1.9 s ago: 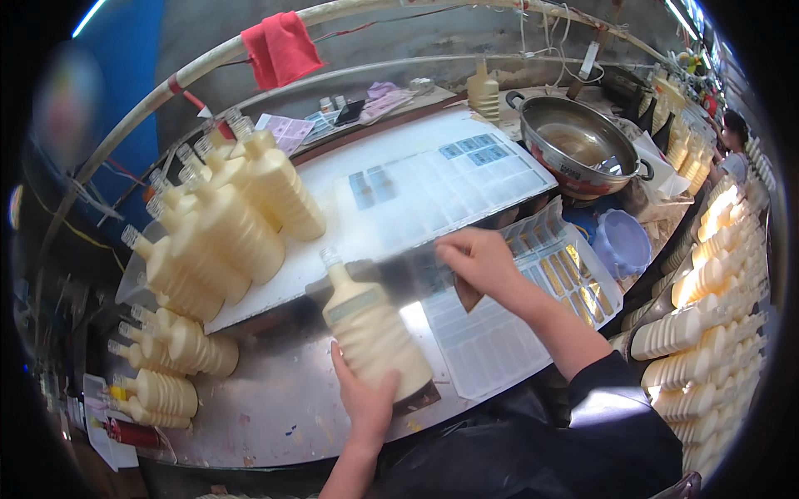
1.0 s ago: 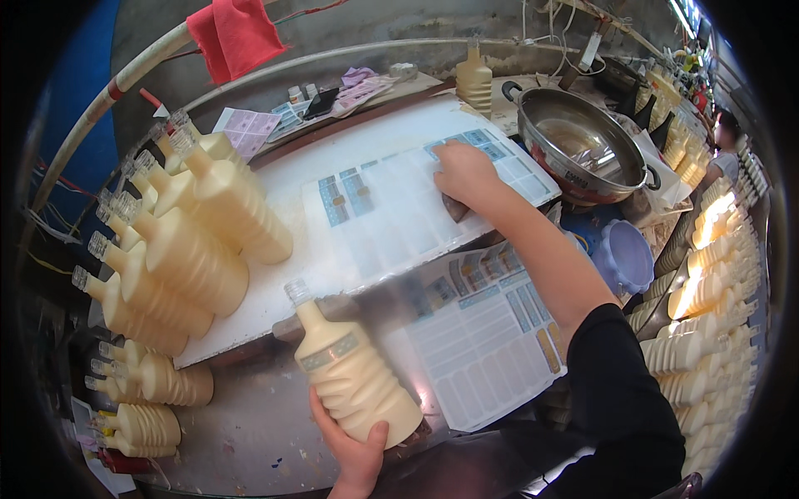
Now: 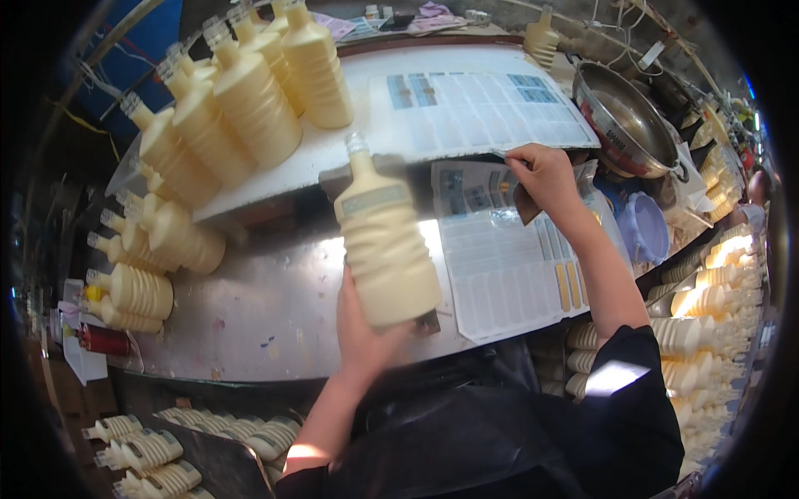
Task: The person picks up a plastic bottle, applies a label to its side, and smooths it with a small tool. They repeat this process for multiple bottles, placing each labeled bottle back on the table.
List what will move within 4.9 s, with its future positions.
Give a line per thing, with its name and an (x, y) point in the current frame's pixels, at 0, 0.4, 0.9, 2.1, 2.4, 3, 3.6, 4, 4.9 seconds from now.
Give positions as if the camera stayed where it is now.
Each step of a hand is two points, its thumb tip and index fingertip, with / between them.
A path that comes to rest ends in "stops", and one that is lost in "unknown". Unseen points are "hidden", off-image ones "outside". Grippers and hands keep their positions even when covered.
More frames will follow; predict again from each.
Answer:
brown scraper card: (526, 206) hidden hidden (464, 336) (450, 346) (449, 346) (455, 353) (458, 350) (448, 348)
blue barcode label: (502, 153) (391, 305) (400, 301) stops
left hand: (413, 318)/(347, 264) (392, 314)/(342, 263) (382, 281)/(348, 258) (373, 303)/(348, 262) (389, 301)/(350, 269) (388, 301)/(350, 268) (383, 321)/(349, 289) (384, 320)/(352, 287) (387, 296)/(351, 274)
right hand: (512, 160)/(510, 156) (420, 317)/(406, 302) (425, 325)/(424, 302) (426, 282)/(416, 260) (414, 296)/(416, 259) (414, 294)/(415, 258) (438, 296)/(433, 267) (440, 300)/(437, 271) (416, 296)/(423, 253)

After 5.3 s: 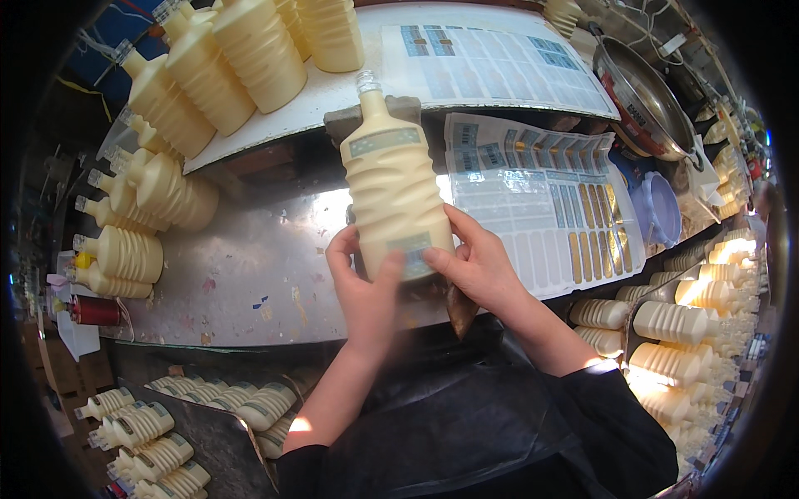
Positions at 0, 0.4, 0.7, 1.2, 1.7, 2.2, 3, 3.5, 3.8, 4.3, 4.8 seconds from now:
brown scraper card: (461, 312) (461, 310) (467, 303) (476, 291) (457, 296) (454, 295) (422, 223) (438, 238) (454, 222) (439, 233) (423, 246)
left hand: (396, 251)/(357, 228) (384, 251)/(355, 229) (394, 255)/(353, 229) (403, 261)/(355, 230) (407, 261)/(353, 230) (407, 261)/(356, 230) (406, 261)/(349, 227) (367, 244)/(347, 219) (385, 237)/(354, 213) (342, 235)/(351, 217) (346, 234)/(362, 216)

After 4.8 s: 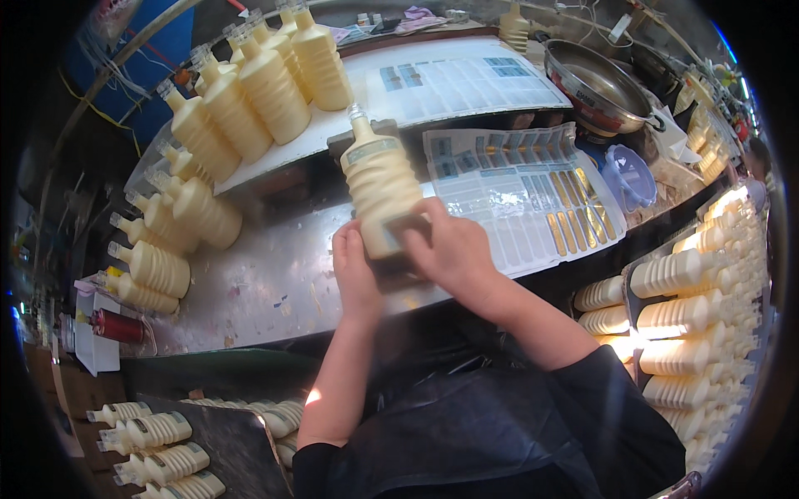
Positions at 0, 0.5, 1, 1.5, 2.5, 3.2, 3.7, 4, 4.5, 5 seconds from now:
cream ribbed bottle: (382, 190) (382, 192) (384, 196) (386, 195) (383, 197) (383, 206) (379, 198) stops
brown scraper card: (409, 230) (431, 228) (424, 196) (423, 205) (420, 226) (430, 229) (450, 282) (454, 281) (537, 271) (547, 299)
blue barcode label: (398, 235) (401, 238) (401, 243) (401, 240) (399, 245) (405, 256) hidden hidden hidden hidden
left hand: (349, 232)/(361, 220) (381, 238)/(353, 225) (371, 232)/(354, 219) (345, 237)/(355, 224) (337, 249)/(353, 231) (405, 272)/(356, 238) (396, 255)/(359, 222) (387, 261)/(362, 222) (392, 270)/(353, 224) (393, 267)/(355, 224)
right hand: (414, 229)/(423, 209) (439, 219)/(443, 201) (444, 205)/(431, 184) (395, 290)/(380, 270) (422, 228)/(423, 211) (437, 223)/(434, 202) (419, 227)/(410, 205) (419, 226)/(412, 209) (535, 232)/(542, 217) (556, 269)/(561, 244)

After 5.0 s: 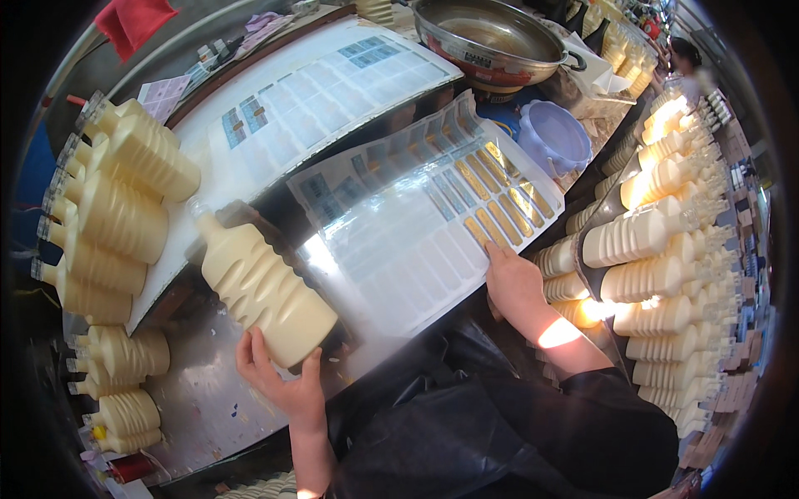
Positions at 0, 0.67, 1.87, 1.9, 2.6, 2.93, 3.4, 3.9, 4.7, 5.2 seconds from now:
brown scraper card: (493, 307) hidden (304, 272) (306, 270) (303, 278) (315, 277) (311, 280) (310, 280) (313, 277) (313, 270)
gold strip label: (478, 235) (452, 285) (218, 262) (221, 259) (229, 261) stops
left hand: (314, 350)/(255, 330) (312, 345)/(260, 323) (215, 274)/(224, 259) (220, 269)/(229, 258) (217, 275)/(228, 258) (223, 273)/(212, 262) (234, 266)/(221, 261) (232, 268)/(220, 262) (232, 266)/(222, 259) (230, 261)/(225, 257)
right hand: (494, 270)/(492, 240) (484, 283)/(473, 266) (253, 235)/(261, 238) (256, 234)/(264, 238) (260, 240)/(269, 240) (257, 237)/(264, 225) (253, 249)/(263, 231) (252, 249)/(262, 231) (256, 245)/(262, 232) (256, 233)/(259, 226)

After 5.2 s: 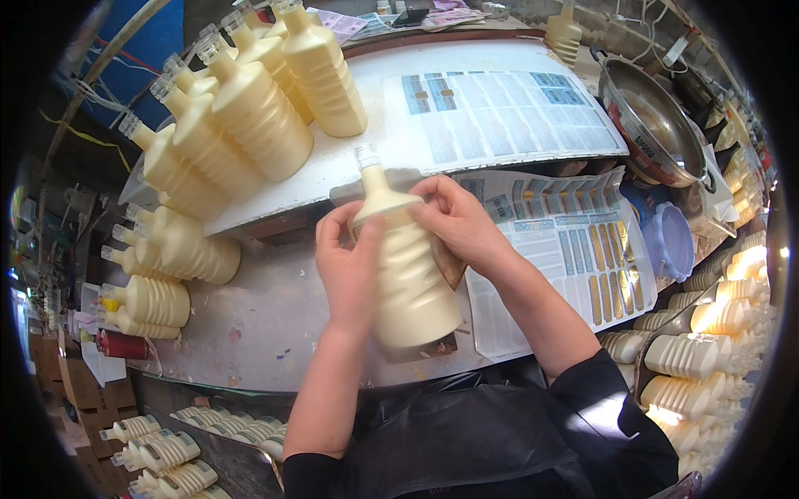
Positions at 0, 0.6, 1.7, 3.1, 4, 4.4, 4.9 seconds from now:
brown scraper card: (448, 264) (447, 265) (450, 262) (440, 200) (447, 262) (445, 263) (471, 281)
left hand: (373, 219)/(363, 211) (372, 218)/(359, 207) (370, 219)/(357, 209) (355, 221)/(353, 211) (350, 222)/(360, 215) (348, 224)/(359, 214) (402, 253)/(368, 221)
right hand: (411, 206)/(412, 199) (409, 208)/(411, 199) (413, 203)/(410, 201) (455, 192)/(451, 177) (409, 210)/(417, 204) (408, 211)/(418, 202) (424, 243)/(430, 207)

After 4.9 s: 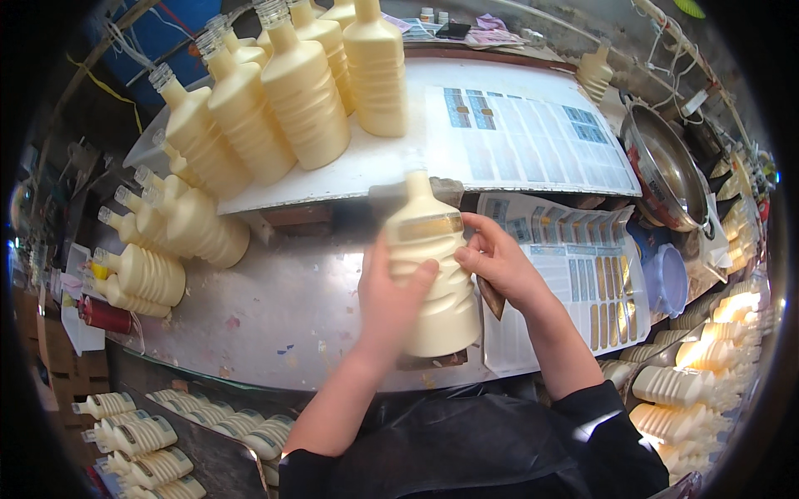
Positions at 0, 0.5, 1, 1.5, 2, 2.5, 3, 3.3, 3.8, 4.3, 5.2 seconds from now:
brown scraper card: (491, 296) (479, 283) (488, 273) (476, 281) (475, 279) (435, 175) (466, 183) (464, 186) (422, 180) (407, 178) (405, 175)
gold strip label: (428, 227) (424, 232) (425, 232) (417, 235) (418, 235) (406, 233) (420, 237) (422, 235) (422, 233) hidden hidden
left hand: (432, 261)/(398, 225) (395, 226)/(393, 219) (365, 218)/(394, 220) (371, 222)/(399, 223) (377, 226)/(389, 221) (354, 220)/(382, 216) (373, 225)/(387, 219) (419, 254)/(392, 218) (446, 261)/(397, 219) (446, 259)/(398, 219) (383, 230)/(402, 217)
right hand: (453, 254)/(457, 219) (445, 223)/(459, 213) (460, 205)/(458, 207) (447, 217)/(439, 220) (446, 216)/(438, 220) (442, 181)/(450, 156) (470, 187)/(480, 160) (477, 188)/(480, 161) (432, 198)/(430, 162) (419, 197)/(417, 160) (417, 195)/(415, 160)

